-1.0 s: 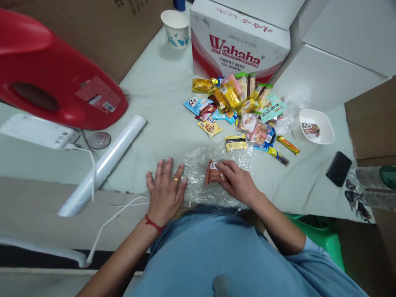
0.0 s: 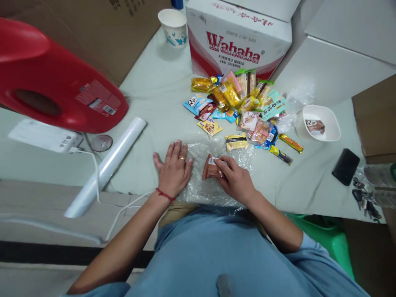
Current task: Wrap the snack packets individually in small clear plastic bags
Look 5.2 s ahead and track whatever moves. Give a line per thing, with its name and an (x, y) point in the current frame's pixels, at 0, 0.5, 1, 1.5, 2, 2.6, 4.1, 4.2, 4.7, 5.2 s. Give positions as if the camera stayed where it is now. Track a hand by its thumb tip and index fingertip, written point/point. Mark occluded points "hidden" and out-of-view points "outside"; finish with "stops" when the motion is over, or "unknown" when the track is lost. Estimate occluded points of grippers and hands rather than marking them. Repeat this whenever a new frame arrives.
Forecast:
brown snack packet: (213, 167) (215, 168) (215, 168) (215, 168) (212, 169) (213, 166) (215, 152) (238, 147) (309, 121) (316, 117)
clear plastic wrap sheet: (215, 176) (214, 173) (215, 165) (212, 160) (198, 160) (211, 166) (214, 152) (237, 149) (308, 121) (316, 117)
left hand: (191, 158)/(189, 143) (177, 187)/(195, 175) (187, 162)/(184, 168) (168, 151)/(171, 145) (206, 171)/(209, 168) (193, 161)/(189, 162) (204, 164)/(210, 155) (207, 163)/(211, 156) (213, 166)/(216, 159) (221, 162)/(227, 158)
right hand: (219, 175)/(212, 161) (238, 213)/(227, 202) (247, 174)/(244, 180) (239, 146)/(237, 141) (214, 162)/(208, 161) (215, 179)/(201, 172) (213, 161)/(209, 158) (244, 150)/(235, 146) (323, 115)/(320, 115) (278, 124)/(281, 126)

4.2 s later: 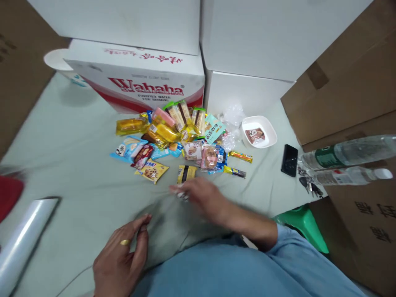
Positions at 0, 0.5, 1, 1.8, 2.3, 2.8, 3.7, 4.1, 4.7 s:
brown snack packet: (181, 193) (253, 130) stops
clear plastic wrap sheet: (182, 195) (253, 130) stops
clear plastic wrap sheet: (230, 139) (230, 139) (226, 139) (197, 193) (192, 202) (198, 204) (195, 201) (190, 212) (191, 211)
left hand: (145, 231)/(151, 218) (156, 230)/(160, 217) (166, 218)/(173, 210) (184, 199)/(181, 204) (181, 204)/(179, 210) (173, 211)/(176, 210) (171, 199)/(165, 200) (172, 214)/(174, 192) (173, 199)/(187, 202)
right hand: (189, 194)/(179, 192) (260, 124)/(259, 124) (225, 145)/(229, 145) (214, 187)/(212, 188) (206, 197)/(203, 197) (215, 178)/(217, 177) (216, 201)/(213, 205) (212, 210)/(204, 220) (209, 197)/(204, 192)

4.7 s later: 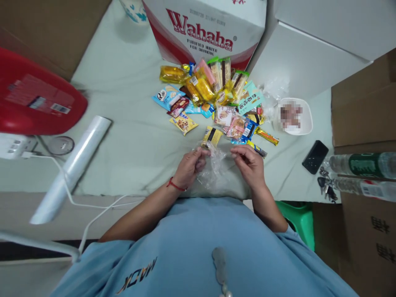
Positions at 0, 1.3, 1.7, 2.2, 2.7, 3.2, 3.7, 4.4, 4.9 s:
clear plastic wrap sheet: (213, 163) (210, 167) (210, 165) (215, 164) (212, 171) (216, 166) (215, 169) (210, 169) (210, 169)
yellow snack packet: (224, 96) (224, 96) (224, 96) (224, 96) (224, 96) (224, 96) (224, 96) (223, 99) (220, 134)
left hand: (202, 147)/(210, 156) (193, 146)/(210, 154) (192, 146)/(206, 154) (179, 137)/(195, 140) (182, 141)/(194, 153) (204, 166)/(208, 152) (186, 182)/(193, 160) (190, 176)/(197, 165) (189, 176)/(197, 165)
right hand: (233, 156)/(229, 151) (219, 157)/(216, 153) (227, 159)/(223, 158) (260, 161)/(258, 162) (240, 157)/(240, 157) (233, 158)/(234, 158) (251, 161)/(252, 159) (225, 86)/(228, 79) (226, 128)/(232, 129)

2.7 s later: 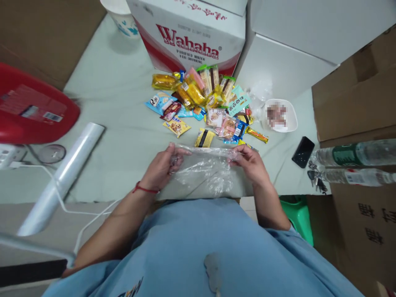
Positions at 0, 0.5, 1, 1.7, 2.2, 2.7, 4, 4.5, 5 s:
clear plastic wrap sheet: (205, 168) (210, 164) (210, 168) (204, 168) (204, 168) (204, 168) (208, 159) (206, 156) (202, 155)
yellow snack packet: (214, 100) (214, 100) (214, 100) (213, 102) (212, 134) (203, 163) (206, 164) (206, 164) (197, 157)
left hand: (175, 141)/(188, 153) (199, 165)/(201, 152) (182, 183)/(187, 161) (185, 177)/(191, 166) (184, 176)/(192, 165) (184, 177)/(192, 165) (180, 157)/(186, 150) (185, 151)/(178, 137) (179, 145)/(178, 137)
right hand: (231, 153)/(232, 154) (225, 155)/(227, 156) (243, 158)/(244, 157) (214, 90)/(217, 84) (217, 127)/(223, 128) (205, 178)/(204, 160) (235, 156)/(234, 160) (199, 135)/(198, 136) (201, 167)/(189, 161)

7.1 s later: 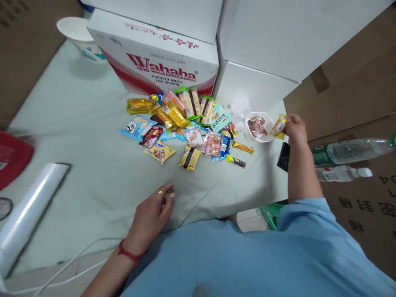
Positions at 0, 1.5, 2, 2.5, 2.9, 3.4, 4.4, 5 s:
clear plastic wrap sheet: (279, 126) (268, 128) stops
clear plastic wrap sheet: hidden (195, 183) (198, 181) (198, 187) (195, 190) (191, 185) (180, 198) (180, 196)
yellow snack packet: (279, 126) (268, 128) stops
left hand: (174, 194)/(174, 187) (180, 180)/(192, 176) (186, 183)/(182, 174) (173, 189)/(173, 190) (176, 205)/(182, 205) (160, 190)/(173, 192) (141, 194)/(128, 184) (161, 178)/(165, 184)
right hand: (288, 118)/(283, 116) (207, 177)/(210, 175) (217, 174)/(217, 172) (225, 185)/(226, 182) (208, 183)/(201, 169) (204, 178)/(202, 178) (220, 166)/(220, 166) (189, 200)/(202, 170)

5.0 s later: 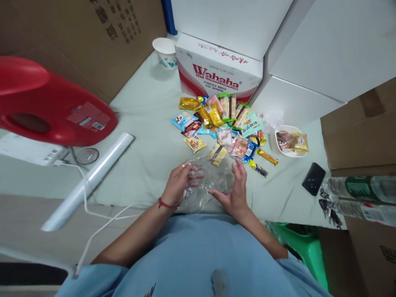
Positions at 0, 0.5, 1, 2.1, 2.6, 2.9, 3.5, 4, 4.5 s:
clear plastic wrap sheet: (207, 180) (210, 182) (209, 187) (212, 185) (212, 185) (213, 184) (216, 175) (215, 176) (212, 178)
yellow snack packet: (215, 116) (215, 116) (215, 116) (219, 111) (210, 184) (215, 182) (215, 182) (215, 182) (207, 180)
left hand: (195, 161)/(195, 169) (173, 169)/(166, 168) (184, 193)/(189, 175) (191, 181)/(198, 169) (191, 181)/(196, 168) (175, 204)/(197, 192) (189, 174)/(188, 179) (191, 170)/(181, 152) (189, 171)/(189, 169)
right hand: (213, 187)/(230, 163) (247, 159)/(255, 148) (233, 214)/(225, 217) (221, 121)/(224, 106) (218, 193)/(212, 177) (241, 220)/(228, 208) (244, 179)/(244, 183) (214, 160)/(215, 149) (212, 188)/(209, 189)

